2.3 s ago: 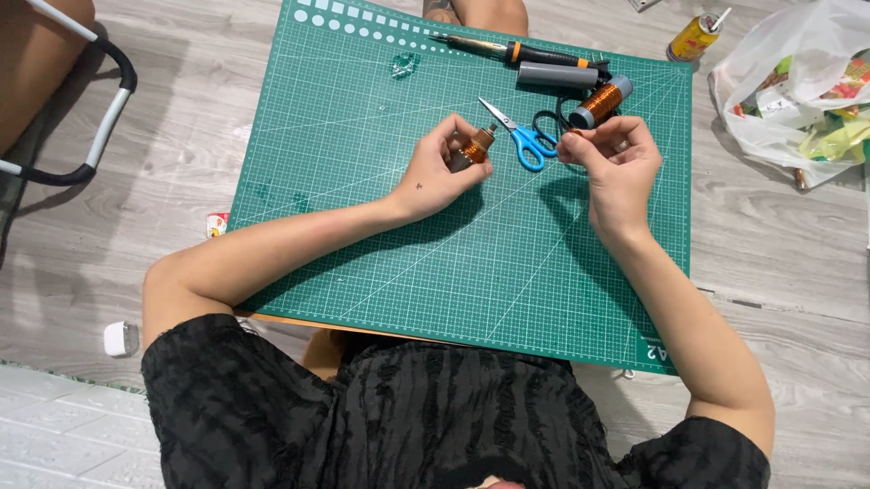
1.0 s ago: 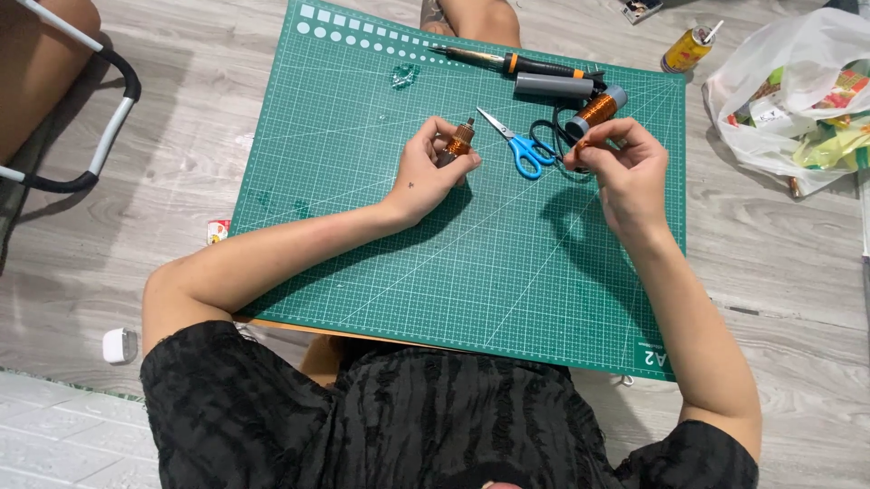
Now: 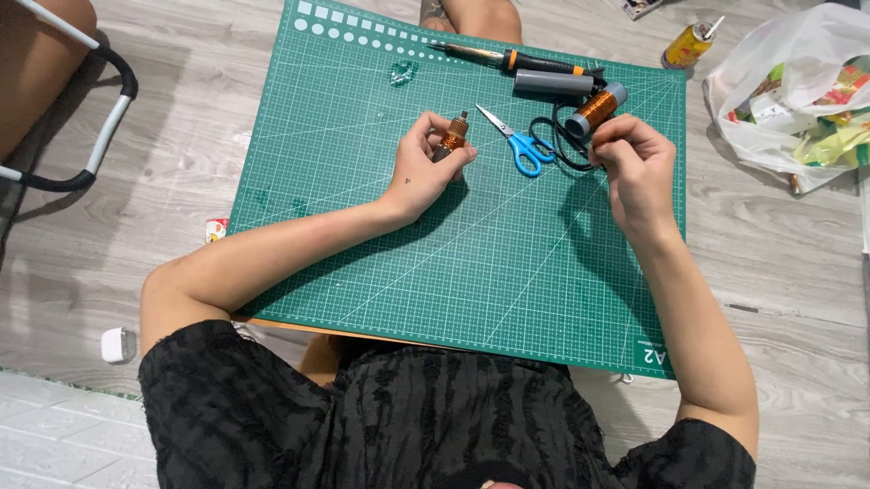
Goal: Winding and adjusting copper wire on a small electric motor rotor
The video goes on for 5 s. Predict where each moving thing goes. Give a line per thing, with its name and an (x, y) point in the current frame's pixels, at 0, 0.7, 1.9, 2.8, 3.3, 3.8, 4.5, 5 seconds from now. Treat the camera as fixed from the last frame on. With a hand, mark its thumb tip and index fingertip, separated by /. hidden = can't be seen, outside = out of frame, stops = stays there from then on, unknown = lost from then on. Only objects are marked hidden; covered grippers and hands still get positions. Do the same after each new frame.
small coil of copper wire: (598, 141) (621, 137) (609, 129) hidden hidden hidden hidden (573, 168)
right hand: (601, 147)/(594, 138) (619, 135)/(649, 107) (610, 138)/(621, 126) (592, 137)/(576, 123) (575, 144)/(564, 142) (570, 143)/(557, 144) (556, 156)/(554, 165) (574, 168)/(569, 146)

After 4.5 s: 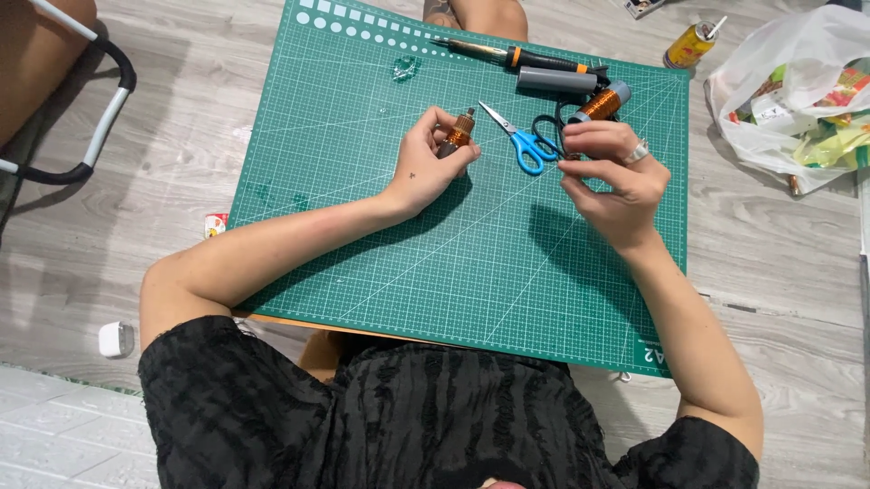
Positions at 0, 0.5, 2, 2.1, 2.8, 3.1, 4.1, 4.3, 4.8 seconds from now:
small motor rotor with copper windings: (458, 136) (455, 134) (399, 95) (397, 95) (385, 83) (389, 86) (420, 93) (420, 94) (462, 136)
small coil of copper wire: hidden (577, 166) (649, 180) (654, 179) (711, 187) (713, 186) hidden hidden hidden
left hand: (473, 151)/(463, 128) (471, 147)/(462, 129) (420, 86)/(405, 81) (418, 83)/(402, 78) (405, 71)/(386, 66) (409, 74)/(391, 71) (434, 107)/(418, 91) (435, 108)/(419, 91) (473, 155)/(468, 132)
right hand: (560, 154)/(558, 163) (578, 166)/(574, 144) (688, 144)/(673, 145) (703, 145)/(689, 147) (840, 182)/(779, 174) (789, 163)/(767, 173) (560, 173)/(549, 164) (559, 171)/(548, 169) (530, 187)/(521, 188)

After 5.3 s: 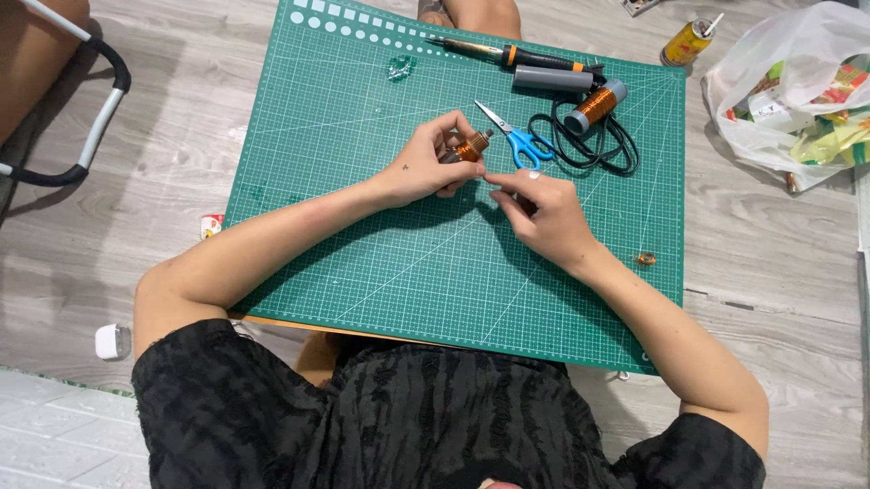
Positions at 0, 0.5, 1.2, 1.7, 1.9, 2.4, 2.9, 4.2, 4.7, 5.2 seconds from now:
small motor rotor with copper windings: (465, 151) (471, 157) (493, 240) (496, 222) (491, 211) (492, 193) (495, 177) (494, 177) (510, 199) (493, 183)
small coil of copper wire: (646, 258) (646, 258) (646, 258) (646, 258) (646, 258) (646, 258) (646, 258) hidden (562, 196) hidden
left hand: (479, 168)/(474, 143) (482, 172)/(482, 155) (494, 235)/(505, 235) (500, 224)/(495, 209) (499, 216)/(500, 191) (502, 198)/(494, 181) (500, 187)/(499, 164) (499, 192)/(494, 167) (507, 214)/(515, 183) (495, 196)/(491, 168)
right hand: (499, 191)/(486, 177) (523, 188)/(493, 186) (512, 190)/(497, 187) (513, 185)/(513, 187) (510, 190)/(514, 191) (513, 196)/(514, 198) (516, 193)/(506, 199) (516, 193)/(509, 198) (528, 192)/(522, 192) (512, 198)/(509, 201)

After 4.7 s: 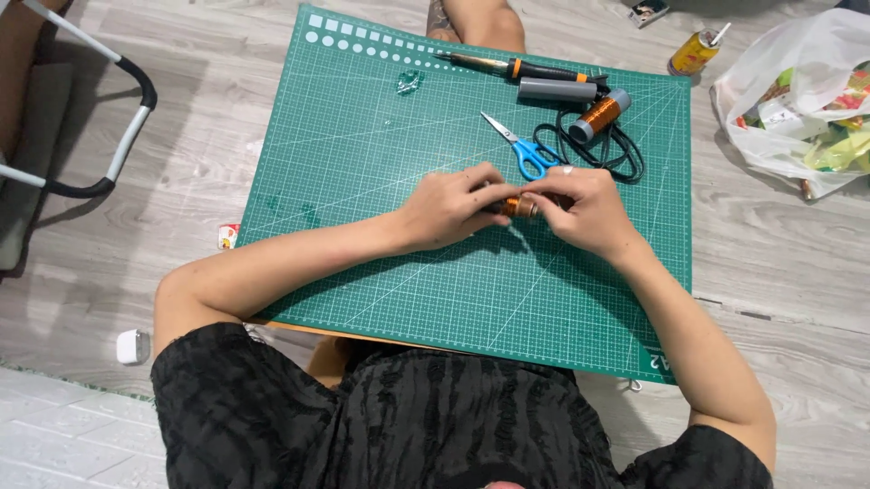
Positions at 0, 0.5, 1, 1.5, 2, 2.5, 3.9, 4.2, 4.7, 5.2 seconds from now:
small motor rotor with copper windings: (511, 205) (495, 191) (498, 197) (496, 202) (495, 188) (476, 157) (499, 217) (499, 191) (488, 179) (507, 219)
left hand: (508, 220)/(516, 190) (497, 203)/(493, 176) (502, 212)/(501, 182) (501, 214)/(498, 184) (499, 195)/(500, 176) (486, 166)/(484, 141) (504, 229)/(516, 188) (501, 201)/(507, 177) (494, 192)/(497, 164) (505, 228)/(512, 210)
right hand: (528, 199)/(523, 199) (513, 205)/(511, 208) (526, 206)/(517, 211) (521, 197)/(519, 200) (537, 174)/(511, 163) (533, 198)/(507, 207) (527, 207)/(511, 212) (514, 221)/(490, 221) (513, 203)/(505, 199) (518, 201)/(511, 198)

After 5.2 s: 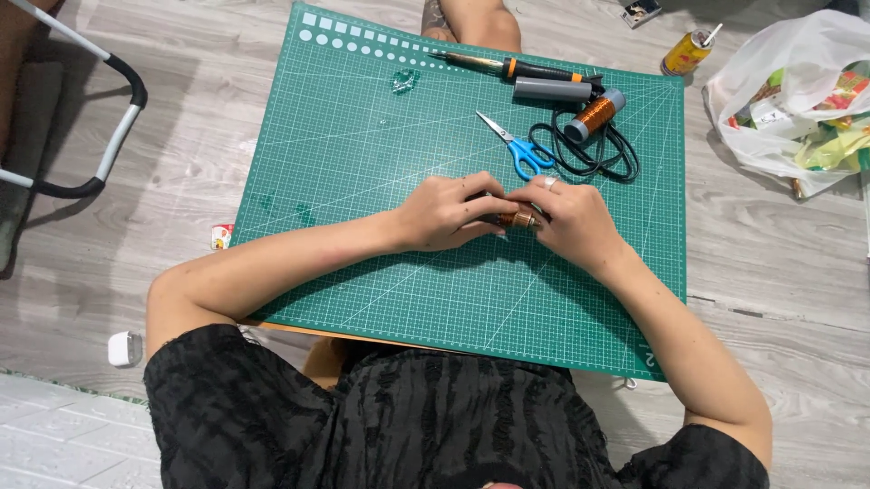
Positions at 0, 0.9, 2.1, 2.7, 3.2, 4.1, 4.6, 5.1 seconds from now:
small motor rotor with copper windings: (508, 217) (498, 201) (480, 161) (473, 150) (477, 154) (506, 219) (504, 222) (496, 196)
left hand: (506, 226)/(514, 208) (500, 209)/(502, 184) (489, 169)/(484, 149) (485, 157)/(476, 138) (487, 162)/(480, 142) (504, 228)/(512, 205) (507, 234)/(505, 207) (499, 208)/(494, 183)
right hand: (520, 199)/(513, 196) (509, 202)/(505, 201) (515, 200)/(499, 205) (522, 194)/(503, 174) (525, 193)/(508, 188) (532, 189)/(509, 187) (522, 189)/(515, 190) (508, 200)/(508, 202)

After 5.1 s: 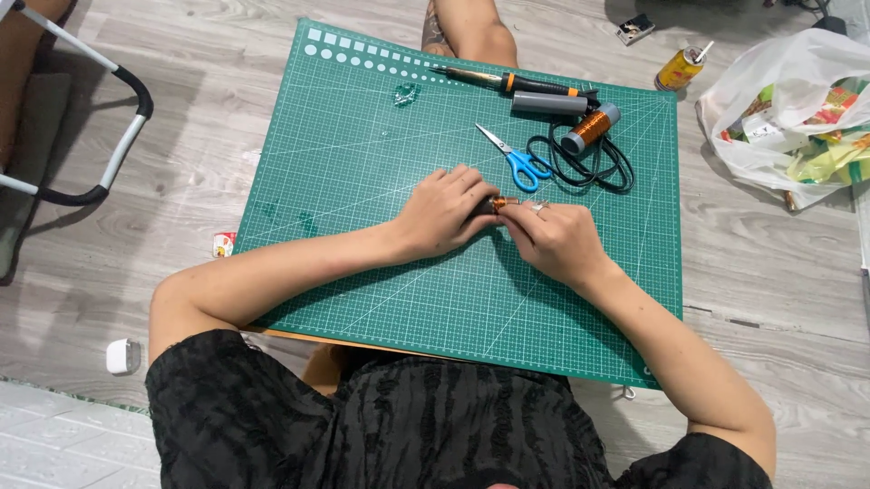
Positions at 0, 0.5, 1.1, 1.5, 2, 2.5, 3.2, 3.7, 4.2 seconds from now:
small motor rotor with copper windings: (495, 205) (492, 195) (505, 220) (503, 216) (497, 204) (497, 202) (494, 192) (495, 190) (492, 182)
left hand: (498, 216)/(493, 192) (498, 209)/(496, 182) (503, 231)/(511, 207) (497, 224)/(511, 202) (494, 213)/(506, 188) (495, 211)/(506, 186) (494, 200)/(502, 176) (494, 200)/(501, 173) (495, 194)/(500, 166)
right hand: (507, 209)/(507, 211) (514, 215)/(507, 216) (521, 205)/(515, 202) (514, 211)/(512, 209) (520, 216)/(519, 207) (520, 217)/(524, 211) (508, 231)/(511, 227) (509, 233)/(505, 232) (505, 238)/(498, 239)

